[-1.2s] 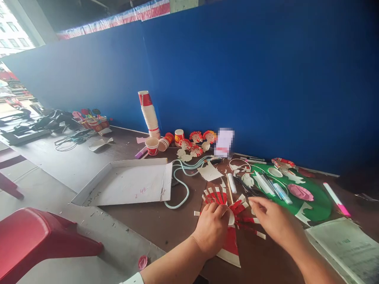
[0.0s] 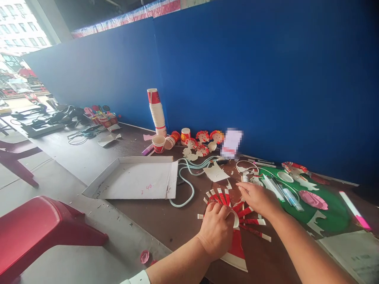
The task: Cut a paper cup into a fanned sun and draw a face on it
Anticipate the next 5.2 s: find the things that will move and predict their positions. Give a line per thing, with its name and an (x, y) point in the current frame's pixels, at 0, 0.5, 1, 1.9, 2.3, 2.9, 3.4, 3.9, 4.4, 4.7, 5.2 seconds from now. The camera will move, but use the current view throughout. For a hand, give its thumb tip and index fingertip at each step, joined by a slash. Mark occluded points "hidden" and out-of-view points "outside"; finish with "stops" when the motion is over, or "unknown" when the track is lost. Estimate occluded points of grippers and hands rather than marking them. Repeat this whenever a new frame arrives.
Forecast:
red and white paper cup cut into a fan: (234, 219) (234, 218) (236, 219) (230, 214) (230, 214) (230, 213) (234, 193) (236, 188) stops
thin wooden stick: (243, 192) (245, 202) (237, 203) hidden hidden hidden hidden hidden hidden hidden hidden
left hand: (231, 223)/(232, 220) (232, 225)/(232, 221) (235, 227)/(235, 223) (236, 234)/(238, 228) (236, 235)/(236, 230) (220, 218)/(229, 212) (229, 207)/(229, 205) (232, 201)/(235, 197) (233, 201)/(235, 198) (223, 193)/(228, 188) (230, 200)/(236, 195)
right hand: (241, 187)/(236, 185) (245, 195)/(243, 195) (241, 191)/(241, 194) (246, 232)/(229, 213) (245, 232)/(229, 215) (244, 230)/(230, 214) (247, 212)/(234, 199) (243, 204)/(234, 194) (240, 200)/(232, 196) (247, 203)/(238, 188) (243, 203)/(233, 190)

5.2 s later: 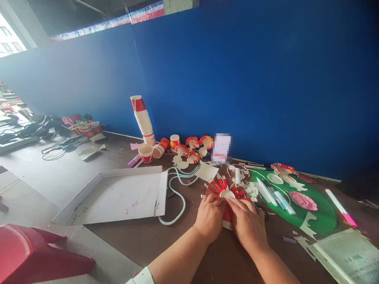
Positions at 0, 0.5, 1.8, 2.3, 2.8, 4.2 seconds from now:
red and white paper cup cut into a fan: (227, 195) (226, 196) (229, 198) (227, 191) (217, 168) (219, 179)
black-handled scissors: (262, 211) (262, 211) (262, 211) (262, 211) (254, 203) (240, 226)
left hand: (223, 210)/(229, 204) (211, 200)/(218, 193) (247, 238)/(239, 208) (231, 211)/(231, 201) (200, 180)/(202, 188) (201, 178)/(199, 187)
right hand: (237, 212)/(226, 199) (239, 213)/(227, 200) (274, 200)/(272, 195) (268, 207)/(264, 208) (253, 208)/(255, 202) (238, 220)/(230, 216)

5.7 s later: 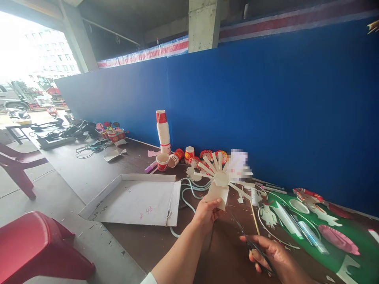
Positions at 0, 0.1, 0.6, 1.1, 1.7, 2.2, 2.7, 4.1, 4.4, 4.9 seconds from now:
red and white paper cup cut into a fan: (221, 181) (221, 180) (226, 183) (240, 197) (235, 192) (237, 193) (236, 194) (242, 205) (241, 204) (244, 206)
black-handled scissors: (250, 242) (250, 242) (252, 234) (251, 235) (258, 243) (259, 243) (259, 243) (253, 237) (253, 237) (253, 232)
left hand: (222, 199)/(219, 194) (222, 199)/(219, 195) (224, 198)/(219, 195) (227, 203)/(225, 202) (220, 195)/(219, 196) (221, 196)/(220, 199) (220, 195)/(219, 200) (226, 203)/(220, 207) stops
right hand: (251, 247)/(241, 240) (250, 247)/(241, 242) (258, 240)/(246, 234) (256, 241)/(245, 236) (258, 243)/(247, 240) (259, 241)/(248, 238) (261, 241)/(250, 242) (259, 242)/(249, 236) (256, 245)/(248, 237) (261, 240)/(249, 234)

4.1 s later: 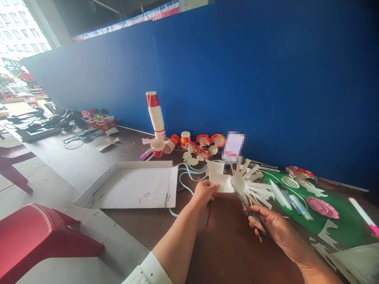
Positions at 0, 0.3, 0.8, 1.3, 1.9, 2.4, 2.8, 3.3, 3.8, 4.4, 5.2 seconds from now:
black-handled scissors: (249, 211) (248, 211) (249, 207) (249, 208) (250, 208) (248, 207) (252, 206) (253, 206) (252, 205) (252, 206) (260, 201)
left hand: (223, 183)/(217, 188) (222, 183)/(216, 188) (225, 184)/(218, 189) (226, 187)/(217, 190) (226, 185)/(220, 189) (225, 184)/(219, 189) (235, 192)/(231, 195) (235, 192)/(233, 194) (240, 204)/(239, 202) (240, 207)/(239, 205) (243, 202)/(242, 205)
right hand: (254, 215)/(244, 210) (250, 217)/(243, 212) (256, 213)/(244, 209) (254, 211)/(243, 208) (251, 210)/(242, 209) (250, 211)/(241, 207) (249, 207)/(244, 208) (250, 207)/(245, 206) (248, 207)/(243, 208) (247, 210)/(247, 212) (249, 205)/(251, 192)

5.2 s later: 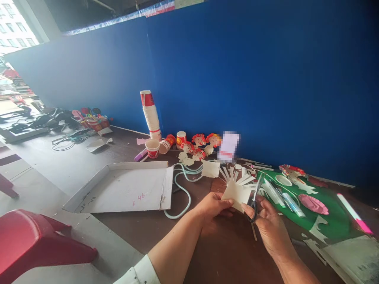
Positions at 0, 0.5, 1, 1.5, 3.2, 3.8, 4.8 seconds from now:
red and white paper cup cut into a fan: (238, 181) (238, 181) (238, 181) (238, 181) hidden (255, 187) (238, 185)
black-handled scissors: (255, 200) (243, 209) (241, 208) (246, 211) (225, 233) stops
squarish piece of paper cup wall: (236, 196) (230, 213) (229, 213) (218, 191) (214, 189) (227, 207) hidden
left hand: (238, 201)/(237, 204) (234, 197)/(225, 200) (236, 200)/(226, 203) (220, 188)/(217, 186) (211, 190)/(212, 188) (235, 192)/(235, 190) (236, 186)/(234, 188)
right hand: (244, 205)/(246, 192) (234, 214)/(234, 202) (233, 215)/(233, 202) (238, 211)/(239, 200) unknown

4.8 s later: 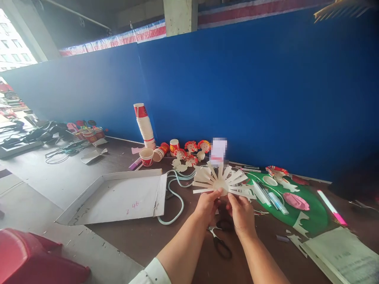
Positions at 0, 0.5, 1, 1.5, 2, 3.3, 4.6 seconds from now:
red and white paper cup cut into a fan: (220, 187) (218, 188) (217, 187) (216, 187) (216, 187) stops
left hand: (223, 189)/(223, 190) (226, 192)/(223, 192) (222, 188)/(222, 191) (222, 188)/(222, 193) (221, 188)/(220, 192) (216, 186)/(215, 191) (220, 187)/(217, 193)
right hand: (228, 193)/(227, 199) (226, 194)/(225, 200) (225, 193)/(223, 195) (223, 194)/(222, 195) (222, 195)/(222, 196) (219, 196)/(218, 196) (219, 197)/(219, 200)

